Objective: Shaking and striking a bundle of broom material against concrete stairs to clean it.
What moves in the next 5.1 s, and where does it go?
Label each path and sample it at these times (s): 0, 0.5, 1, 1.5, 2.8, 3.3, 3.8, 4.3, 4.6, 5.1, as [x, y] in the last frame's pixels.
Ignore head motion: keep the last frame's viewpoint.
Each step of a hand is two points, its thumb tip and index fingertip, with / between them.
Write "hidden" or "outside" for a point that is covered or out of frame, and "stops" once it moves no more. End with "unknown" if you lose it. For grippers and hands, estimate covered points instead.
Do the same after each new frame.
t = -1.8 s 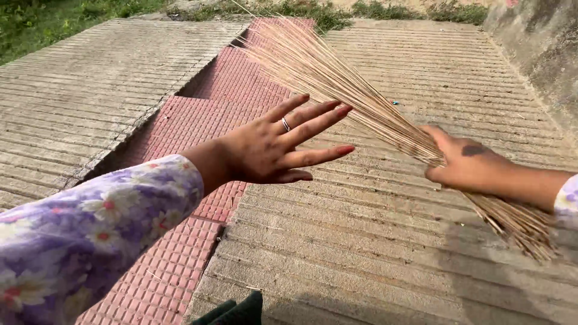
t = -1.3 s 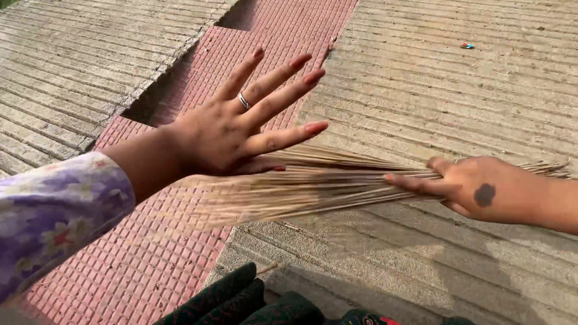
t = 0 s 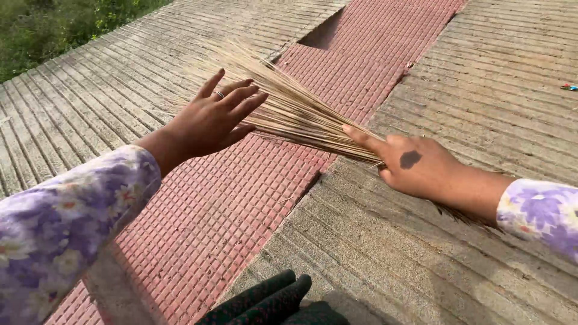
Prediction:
straw stick broom: [330, 134] [314, 168] [287, 185] [312, 66] [328, 121] [270, 163] [278, 132] [418, 36] [334, 82] [433, 79]
left hand: [254, 130]/[266, 93] [152, 173]/[150, 159] [210, 150]/[209, 123] [183, 160]/[185, 129] [186, 184]/[165, 156] [198, 158]/[172, 129] [170, 84]/[128, 62] [249, 122]/[234, 86] [224, 89]/[206, 53] [249, 139]/[227, 118]
right hand: [388, 169]/[345, 129] [347, 166]/[317, 159] [312, 164]/[282, 184] [358, 50]/[299, 60] [347, 144]/[332, 118] [302, 160]/[275, 153] [285, 118]/[275, 117] [442, 32]/[436, 30] [365, 68]/[332, 60] [469, 68]/[463, 68]

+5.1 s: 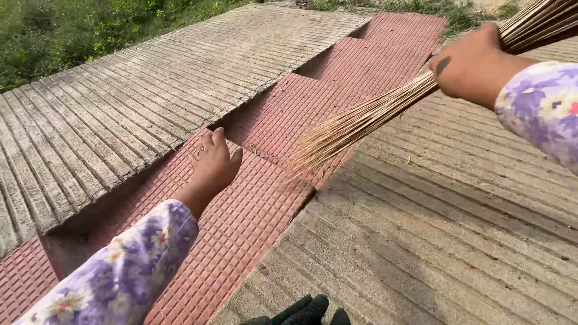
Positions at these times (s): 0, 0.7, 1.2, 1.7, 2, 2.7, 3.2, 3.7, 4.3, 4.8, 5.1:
straw stick broom: [420, 87] [339, 167] [304, 179] [355, 168] [383, 161] outside outside outside [559, 230] outside outside
left hand: [241, 148]/[217, 127] [222, 136]/[197, 105] [239, 145]/[223, 116] [262, 156]/[253, 123] [267, 165]/[256, 132] [377, 145]/[359, 116] [423, 159]/[436, 121] [416, 139]/[433, 109] [391, 146]/[423, 117] [525, 161]/[520, 137] [569, 181]/[493, 178]
right hand: [453, 76]/[447, 75] [362, 163]/[345, 149] [342, 171]/[311, 151] unknown

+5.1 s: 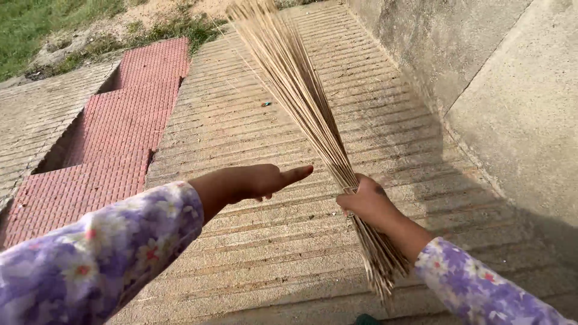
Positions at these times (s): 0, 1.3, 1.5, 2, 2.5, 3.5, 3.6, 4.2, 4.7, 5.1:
straw stick broom: [325, 144] [144, 170] [217, 192] [166, 88] [299, 139] [161, 211] [172, 243] [162, 142] [161, 163] [185, 150]
left hand: [309, 168]/[283, 185] [139, 204]/[119, 188] [178, 228]/[183, 192] [167, 105]/[147, 94] [294, 143]/[289, 156] [163, 262]/[161, 275] [156, 251]/[157, 265] [77, 221]/[80, 239] [84, 242]/[85, 261] [75, 230]/[76, 239]
right hand: [338, 198]/[350, 183] [294, 272]/[294, 277] [295, 284]/[298, 291] [344, 249]/[336, 255] [318, 200]/[336, 174] [211, 186]/[167, 195] [211, 208]/[180, 225] [206, 146]/[167, 133] [200, 151]/[175, 151] [237, 142]/[206, 125]

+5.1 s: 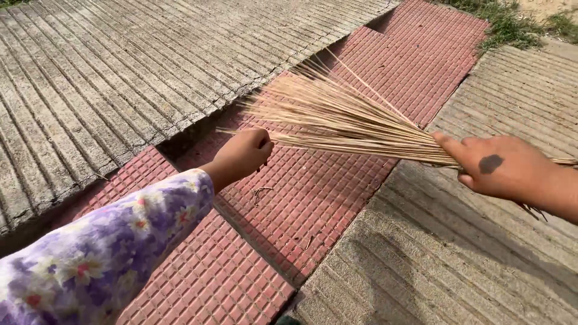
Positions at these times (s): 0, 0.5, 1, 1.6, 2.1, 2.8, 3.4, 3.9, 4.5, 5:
straw stick broom: [397, 140] [528, 32] [409, 183] [411, 175] [572, 74] [466, 172] [412, 175] [424, 139] [401, 146] [404, 148]
left hand: [271, 143]/[265, 149] [285, 148]/[277, 153] [270, 174]/[267, 151] [297, 187]/[301, 155] [290, 189]/[292, 155] [285, 167]/[282, 128] [278, 175]/[278, 137] [253, 200]/[265, 178] [224, 168]/[243, 146] [234, 173]/[245, 152]
right hand: [465, 177]/[443, 134] [528, 75]/[508, 69] [458, 176]/[440, 169] [433, 169]/[426, 164] outside [490, 182]/[474, 163] [445, 174]/[405, 153] [449, 173]/[451, 134] [423, 176]/[427, 153] [412, 159]/[411, 146]

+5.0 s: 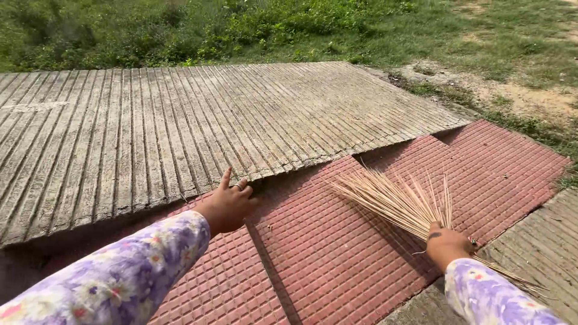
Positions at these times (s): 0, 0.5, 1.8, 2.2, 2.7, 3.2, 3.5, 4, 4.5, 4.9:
straw stick broom: [424, 226] [356, 267] [410, 264] [518, 197] [416, 240] outside outside outside outside outside
left hand: [244, 217]/[260, 198] [264, 227]/[273, 205] [250, 238]/[263, 214] [247, 236]/[261, 213] [226, 248]/[246, 222] [181, 262]/[205, 229] [177, 265]/[202, 234] [248, 226]/[276, 205] [360, 227]/[376, 213] [367, 229]/[378, 216]
right hand: [431, 239]/[432, 225] [395, 275]/[363, 257] [468, 264]/[437, 244] [535, 241]/[548, 225] [483, 299]/[476, 265] outside outside outside outside outside

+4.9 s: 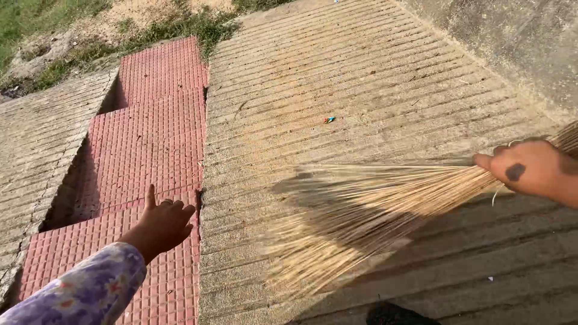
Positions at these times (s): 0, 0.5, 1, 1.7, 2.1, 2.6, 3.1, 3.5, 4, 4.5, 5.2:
straw stick broom: [443, 185] [422, 186] [329, 255] [306, 167] [299, 176] [358, 151] [443, 206] [327, 130] [553, 219] [453, 154] [500, 239]
left hand: [192, 226]/[192, 209] [187, 236]/[183, 221] [116, 232]/[103, 217] [221, 240]/[217, 250] [294, 214]/[289, 222] [286, 209]/[283, 178] [325, 170]/[350, 150] [300, 156]/[316, 124] [405, 183]/[445, 157] [387, 175]/[433, 142] [390, 207]/[390, 193]
right hand: [495, 164]/[501, 165] [468, 173]/[470, 167] [359, 251]/[333, 235] [327, 208]/[330, 193] [291, 241]/[308, 194] [327, 261]/[313, 241] [385, 239]/[382, 196] [423, 209]/[424, 169] [430, 210]/[438, 169] [431, 230]/[437, 185] [397, 242]/[393, 204]

